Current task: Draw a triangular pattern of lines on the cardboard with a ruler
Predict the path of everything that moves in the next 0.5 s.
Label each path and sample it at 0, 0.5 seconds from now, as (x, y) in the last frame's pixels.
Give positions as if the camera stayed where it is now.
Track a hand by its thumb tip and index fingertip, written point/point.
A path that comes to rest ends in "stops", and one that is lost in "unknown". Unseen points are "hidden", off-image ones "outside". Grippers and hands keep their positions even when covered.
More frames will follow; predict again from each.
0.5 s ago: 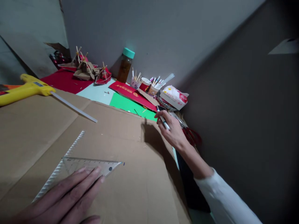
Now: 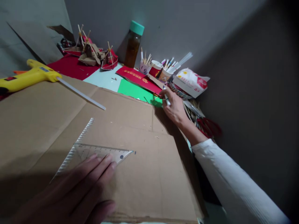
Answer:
white and blue pen: (166, 98) (167, 129)
left hand: (135, 213)/(138, 176) (107, 215)/(115, 190)
right hand: (154, 96)/(157, 95) (148, 124)/(146, 123)

